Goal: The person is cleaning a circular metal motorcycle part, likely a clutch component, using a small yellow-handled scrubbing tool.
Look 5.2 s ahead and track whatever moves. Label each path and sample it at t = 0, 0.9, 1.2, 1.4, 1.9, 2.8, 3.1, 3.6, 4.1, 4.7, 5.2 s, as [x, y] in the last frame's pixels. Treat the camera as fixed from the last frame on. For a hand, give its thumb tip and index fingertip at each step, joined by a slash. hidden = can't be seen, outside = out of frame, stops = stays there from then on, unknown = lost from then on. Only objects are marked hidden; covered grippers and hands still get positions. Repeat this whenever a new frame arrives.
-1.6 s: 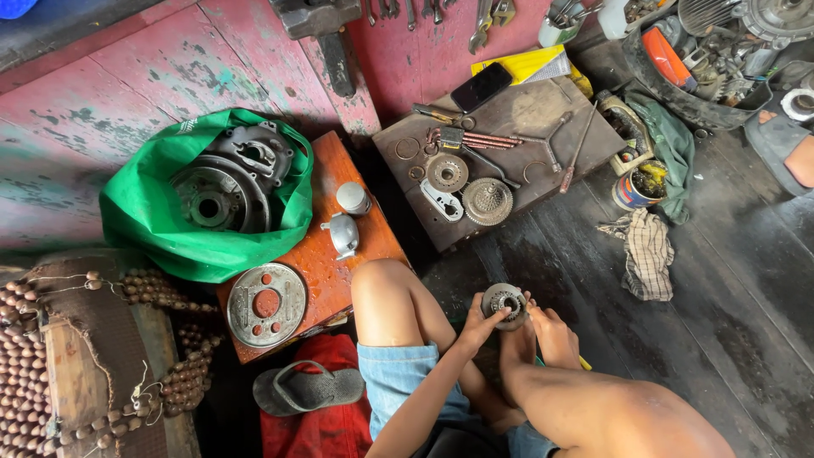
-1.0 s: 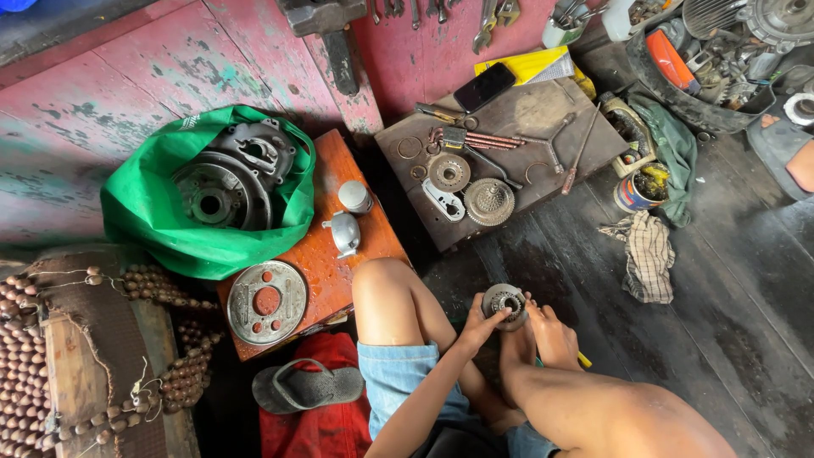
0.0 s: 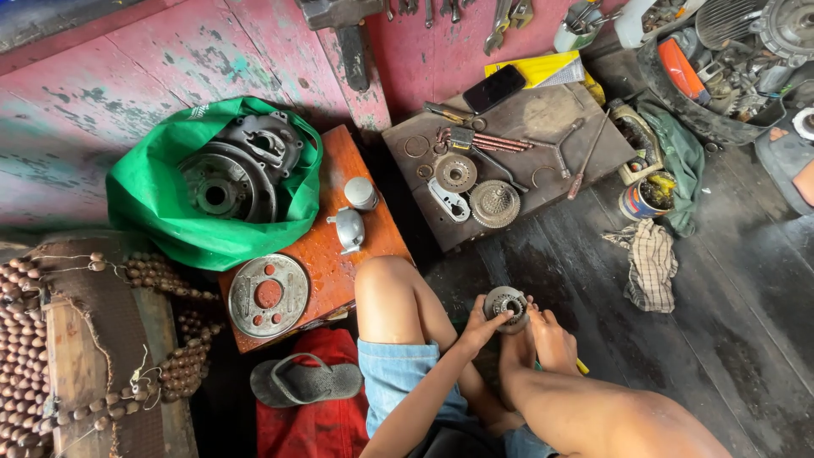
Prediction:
yellow-handled scrubbing brush: [556, 337] [548, 328] [557, 340] [545, 323] [554, 334] [553, 336] [548, 326] hidden hidden hidden hidden
right hand: [528, 325]/[524, 307] [519, 317]/[519, 299] [512, 334]/[521, 308] [524, 312]/[525, 294] [526, 317]/[525, 304] [528, 321]/[524, 307] [525, 312]/[526, 298] [529, 328]/[524, 315] [528, 324]/[524, 310] [521, 316]/[520, 299] [526, 312]/[522, 298]

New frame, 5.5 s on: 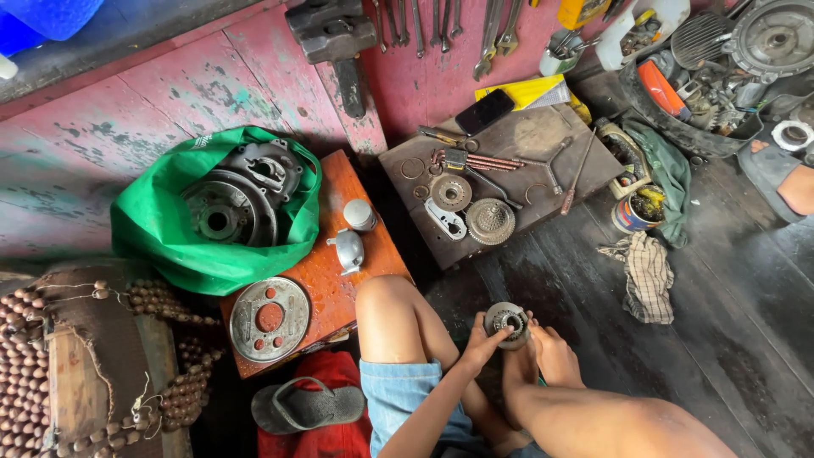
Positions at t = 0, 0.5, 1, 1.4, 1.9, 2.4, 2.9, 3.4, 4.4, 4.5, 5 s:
yellow-handled scrubbing brush: hidden hidden hidden [547, 334] [558, 352] [555, 342] [552, 332] [550, 322] [530, 305] stops
right hand: [534, 338]/[527, 324] [538, 343]/[530, 329] [536, 342]/[528, 324] [528, 320]/[523, 311] [534, 338]/[529, 327] [539, 346]/[532, 330] [534, 343]/[528, 327] [526, 314]/[517, 312] [506, 309]/[498, 311] [511, 309]/[503, 312] [512, 310]/[505, 313]

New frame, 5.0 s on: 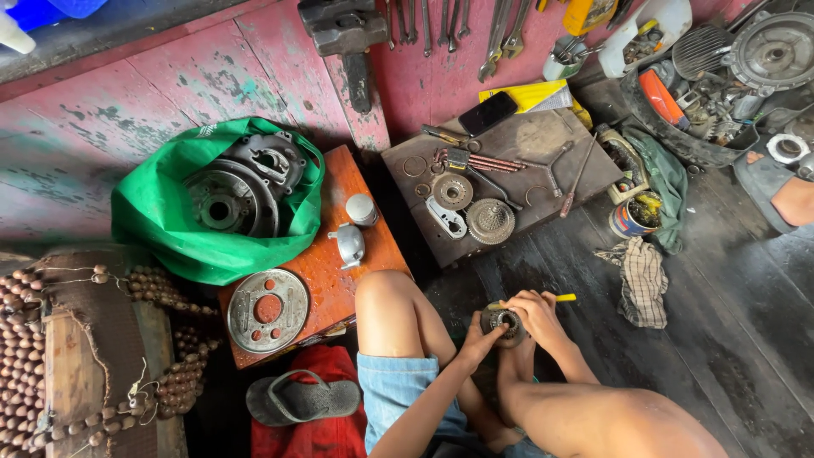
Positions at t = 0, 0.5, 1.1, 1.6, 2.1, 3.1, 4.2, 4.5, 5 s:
yellow-handled scrubbing brush: [533, 302] [547, 307] [549, 306] [536, 299] [515, 294] [522, 292] [524, 294] [535, 293] [536, 293]
right hand: [510, 307]/[503, 310] [523, 311]/[518, 311] [527, 311]/[521, 312] [515, 306]/[508, 310] [495, 302]/[488, 309] [502, 300]/[497, 307] [505, 302]/[499, 309] [515, 297]/[508, 304] [516, 298]/[508, 304]

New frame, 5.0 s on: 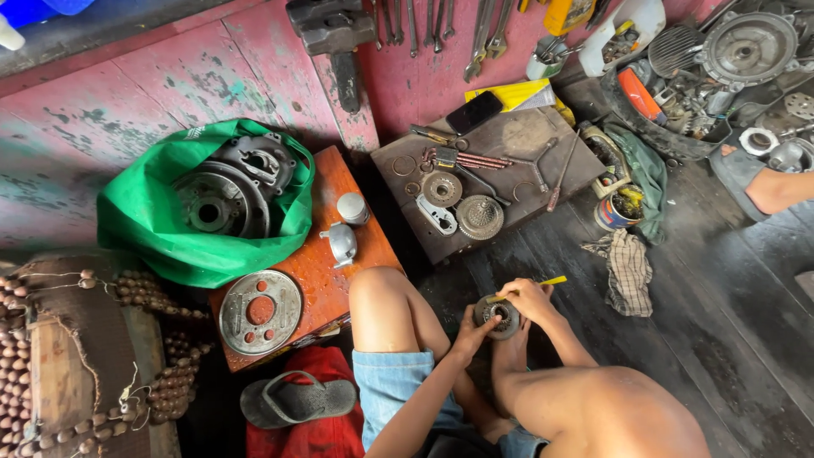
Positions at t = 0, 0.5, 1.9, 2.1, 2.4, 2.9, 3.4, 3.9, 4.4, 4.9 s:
yellow-handled scrubbing brush: [527, 289] [524, 288] [522, 290] [507, 291] [520, 290] [510, 292] [514, 289] [516, 289] [521, 288] [527, 289]
right hand: [507, 294]/[499, 300] [503, 294]/[495, 301] [502, 294]/[494, 299] [488, 296]/[483, 302] [500, 291]/[492, 297] [489, 296]/[483, 302] [494, 296]/[489, 302] [495, 294]/[490, 300] [500, 291]/[493, 299] [507, 293]/[501, 299]

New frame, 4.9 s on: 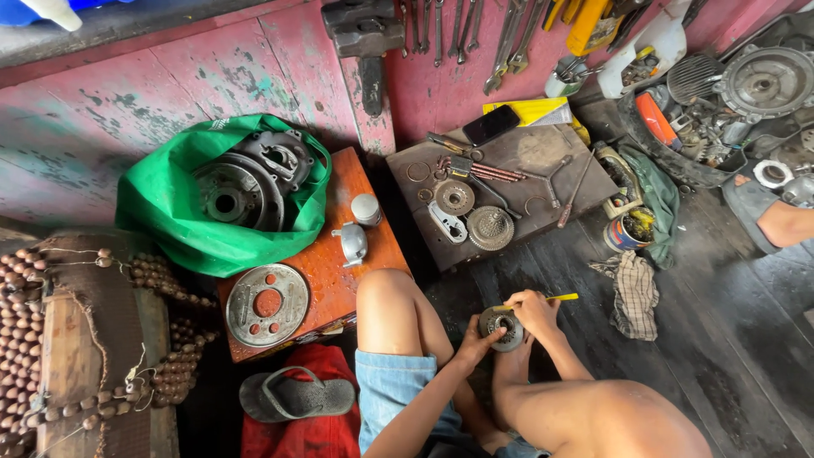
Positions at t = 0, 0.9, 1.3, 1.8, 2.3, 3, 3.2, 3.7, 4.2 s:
round metal clutch hub: [501, 328] [500, 330] [500, 328] [502, 327] [503, 328] [499, 318] [487, 314] [485, 324] [496, 331]
yellow-handled scrubbing brush: [534, 302] [528, 300] [532, 299] [531, 301] [530, 309] [539, 323] [528, 322] [530, 327] [530, 313]
left hand: [505, 327]/[489, 314] [509, 328]/[481, 318] [510, 326]/[479, 318] [509, 324]/[479, 316] [518, 327]/[481, 316] [501, 308]/[490, 303] [493, 309]/[482, 306] [495, 334]/[480, 324] [506, 341]/[498, 330]
right hand: [514, 304]/[507, 310] [508, 302]/[501, 310] [510, 302]/[504, 307] [509, 305]/[503, 311] [510, 308]/[503, 313] [518, 307]/[513, 301] [507, 313]/[502, 305] [509, 322]/[505, 320] [504, 313]/[502, 311]

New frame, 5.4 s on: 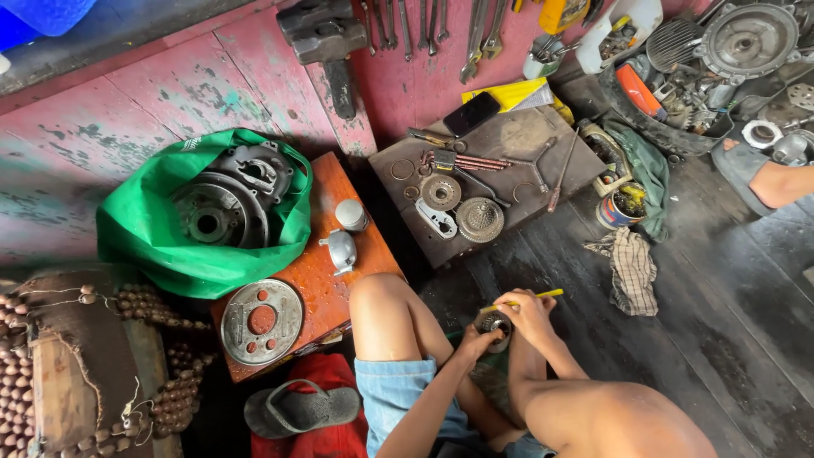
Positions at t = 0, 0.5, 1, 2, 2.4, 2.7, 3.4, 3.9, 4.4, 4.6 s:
yellow-handled scrubbing brush: [521, 300] [515, 303] [522, 302] [511, 304] [518, 305] [511, 307] [522, 301] [509, 305] [505, 307] [516, 302]
right hand: [499, 307]/[497, 306] [492, 309]/[491, 309] [498, 307]/[497, 308] [490, 311]/[487, 311] [497, 312]/[494, 312] [492, 314]/[488, 314] [501, 306]/[498, 305] [490, 315]/[487, 313] [486, 317]/[485, 318] [497, 310]/[495, 309]

